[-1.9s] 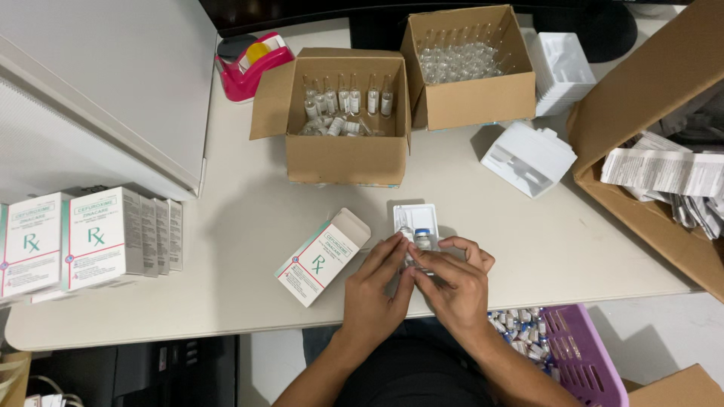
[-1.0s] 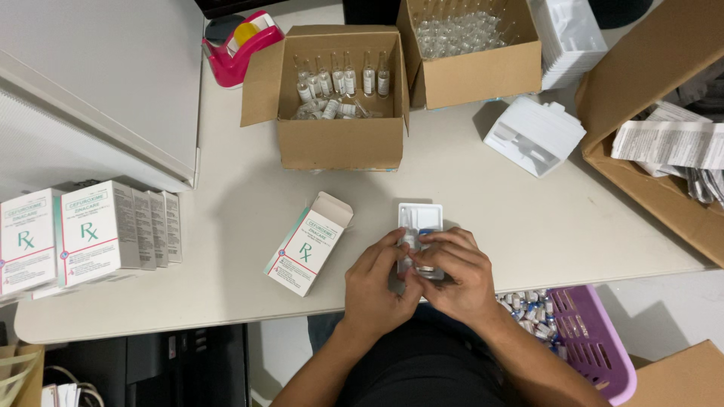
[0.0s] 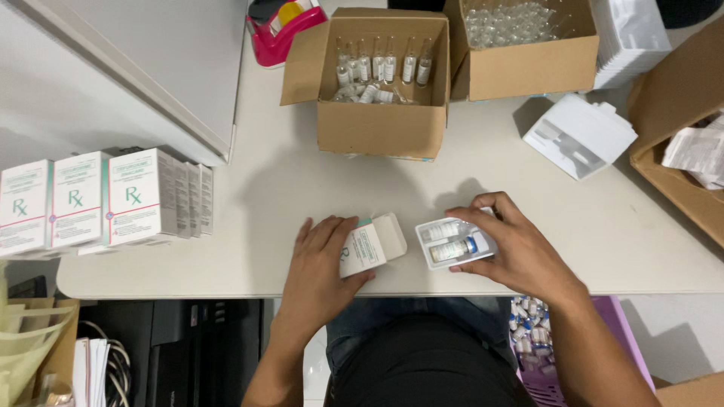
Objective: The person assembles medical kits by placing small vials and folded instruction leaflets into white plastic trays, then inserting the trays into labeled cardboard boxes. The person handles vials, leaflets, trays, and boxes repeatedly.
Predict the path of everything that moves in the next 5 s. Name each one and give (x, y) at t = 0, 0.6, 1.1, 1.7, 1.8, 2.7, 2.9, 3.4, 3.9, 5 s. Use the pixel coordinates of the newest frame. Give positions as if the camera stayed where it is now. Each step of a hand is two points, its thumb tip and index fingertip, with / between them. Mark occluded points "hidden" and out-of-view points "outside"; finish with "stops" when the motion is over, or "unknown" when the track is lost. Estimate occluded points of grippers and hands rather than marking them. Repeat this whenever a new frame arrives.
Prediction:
white Rx medicine carton: (358, 249) (379, 254) (378, 255) (373, 251) (373, 251) (373, 251) (373, 251) (373, 251) (373, 251) (359, 259)
white plastic tray: (456, 241) (440, 248) (461, 236) (461, 236) (461, 236) (461, 236) (461, 236) (461, 236) (461, 236) (459, 230)
clear glass ampoule: (443, 231) (427, 238) (441, 227) (441, 227) (441, 227) (441, 227) (441, 227) (441, 227) hidden hidden
folded instruction leaflet: (699, 150) (699, 150) outside (577, 328) (536, 342) (488, 305) (489, 307) (486, 297) (488, 250) (477, 240)
left hand: (371, 276)/(354, 219) (386, 284)/(378, 224) (389, 285)/(374, 215) (480, 331)/(462, 259) (485, 331)/(483, 274) (441, 274)/(445, 257) (439, 276)/(446, 252) (438, 288)/(440, 252) (443, 259)/(434, 228) (437, 255)/(424, 219)
right hand: (454, 271)/(447, 211) (429, 284)/(428, 220) (711, 176)/outside (555, 308)/(549, 303) (522, 335)/(512, 328) (475, 280)/(477, 244) (474, 274)/(475, 265) (463, 284)/(465, 271) (473, 245)/(478, 224) (450, 258)/(461, 242)

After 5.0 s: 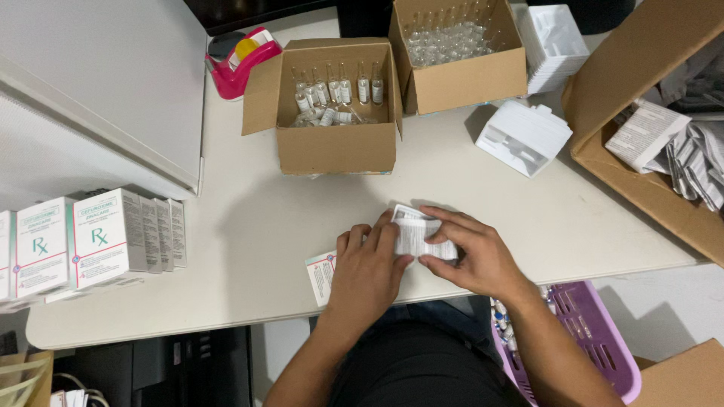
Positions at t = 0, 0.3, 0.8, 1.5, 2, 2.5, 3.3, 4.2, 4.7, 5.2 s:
white Rx medicine carton: (335, 271) (339, 270) (356, 270) (367, 274) (369, 267) (369, 266) (368, 260) stops
white plastic tray: (424, 233) (428, 247) (427, 246) (423, 265) (432, 257) (418, 264) (407, 252) (396, 244) hidden hidden
folded instruction leaflet: (423, 239) (427, 250) (426, 246) (421, 265) (431, 259) (416, 265) (407, 252) hidden hidden hidden
left hand: (410, 259)/(394, 226) (408, 271)/(402, 227) (396, 307)/(365, 230) (386, 301)/(363, 243) (390, 297)/(362, 240) (389, 295)/(361, 238) (388, 287)/(358, 234) (384, 278)/(351, 231) stops
right hand: (423, 262)/(432, 245) (431, 274)/(422, 246) (427, 274)/(420, 253) (424, 292)/(413, 273) (434, 283)/(415, 255) (416, 288)/(405, 256) (407, 254)/(416, 252) (397, 258)/(395, 244) (400, 255)/(391, 238) (399, 260)/(394, 247)

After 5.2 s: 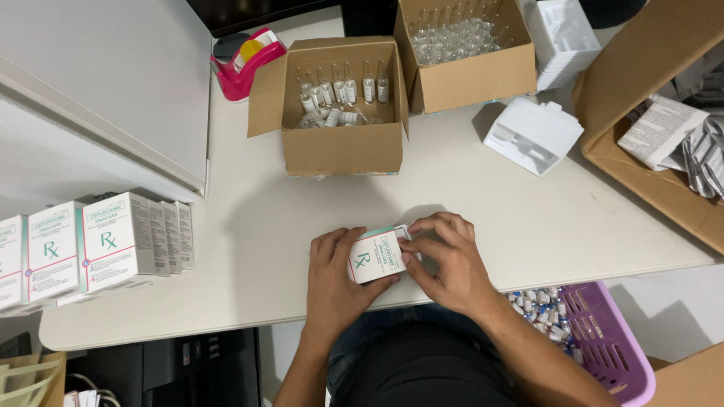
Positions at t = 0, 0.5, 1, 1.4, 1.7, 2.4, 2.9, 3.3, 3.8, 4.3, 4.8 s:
white Rx medicine carton: (374, 256) (373, 255) (371, 256) (376, 264) (374, 263) (375, 256) (376, 256) (379, 250) (364, 264) (353, 271) (249, 255)
left hand: (397, 279)/(361, 231) (395, 278)/(359, 230) (394, 278)/(359, 231) (399, 295)/(372, 235) (396, 291)/(370, 234) (398, 279)/(366, 227) (397, 284)/(367, 229) (397, 282)/(361, 223) (391, 279)/(348, 236) (363, 287)/(327, 247) (280, 280)/(239, 257)
right hand: (407, 260)/(403, 246) (406, 266)/(400, 246) (407, 281)/(403, 251) (409, 291)/(411, 222) (407, 285)/(401, 241) (408, 271)/(402, 237) (408, 284)/(402, 249) (410, 270)/(411, 241) (413, 263)/(413, 230) (383, 275)/(386, 236) (293, 260)/(289, 224)

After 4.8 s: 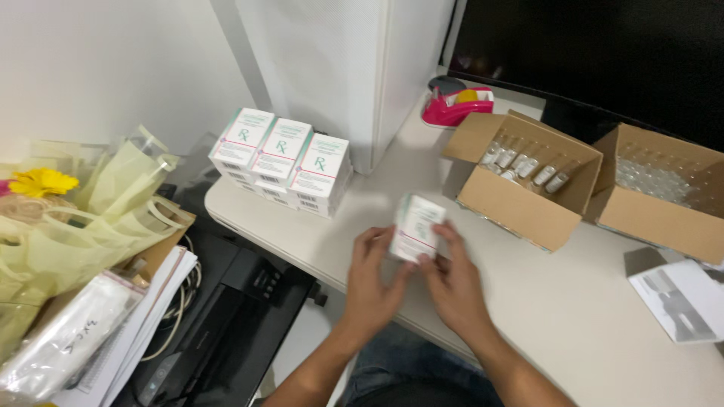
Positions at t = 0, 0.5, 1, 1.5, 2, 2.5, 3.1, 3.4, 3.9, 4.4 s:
white Rx medicine carton: (417, 228) (345, 202) (343, 180) stops
left hand: (409, 264)/(391, 228) (341, 231)/(336, 222) (484, 277)/(491, 260) outside outside outside outside outside outside outside
right hand: (424, 256)/(436, 228) (352, 234)/(359, 215) (490, 283)/(496, 240) outside outside outside outside outside outside outside

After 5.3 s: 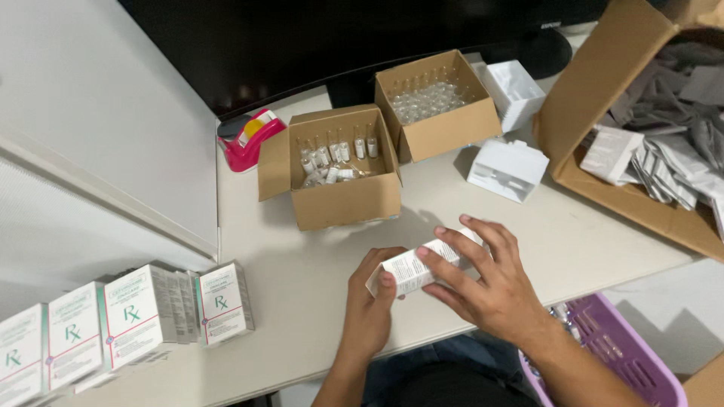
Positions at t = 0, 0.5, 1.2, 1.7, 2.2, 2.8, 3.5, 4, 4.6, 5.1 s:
white Rx medicine carton: (423, 263) (424, 275) (449, 274) (442, 271) (423, 262) (418, 253) (411, 267) (421, 258) (419, 274) (411, 269)
left hand: (386, 271)/(404, 259) (382, 265)/(391, 235) (419, 287)/(425, 242) (407, 279)/(413, 238) (405, 265)/(385, 228) (407, 261)/(367, 231) (444, 282)/(389, 240) (434, 278)/(393, 243) (432, 286)/(423, 269) (385, 283)/(382, 263)
right hand: (427, 290)/(421, 255) (428, 304)/(433, 239) (440, 307)/(460, 239) (430, 301)/(459, 241) (428, 291)/(455, 234) (456, 264)/(459, 248) (439, 293)/(451, 248) (442, 267)/(455, 244) (438, 280)/(436, 264) (429, 281)/(438, 253)

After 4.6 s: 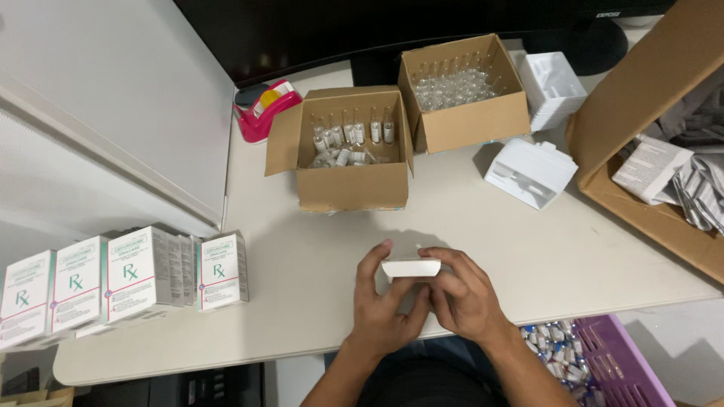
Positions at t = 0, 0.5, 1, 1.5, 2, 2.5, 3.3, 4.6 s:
white Rx medicine carton: (411, 271) (404, 265) (396, 249) (362, 271) (355, 276) stops
white plastic tray: (521, 185) (521, 185) (521, 185) (521, 185) (524, 172) (526, 174) (528, 171) (449, 240)
left hand: (422, 286)/(414, 268) (374, 277)/(373, 256) (394, 274)/(359, 243) (355, 262)/(330, 229) (464, 291)/(454, 249) (466, 294)/(457, 254) (469, 296)/(461, 258) (455, 287)/(422, 235)
right hand: (430, 279)/(429, 265) (421, 279)/(434, 252) (419, 273)/(436, 237) (491, 226)/(491, 213) (551, 177)/(549, 169) (554, 179)/(549, 177) (552, 182)/(545, 175) (475, 247)/(475, 234)

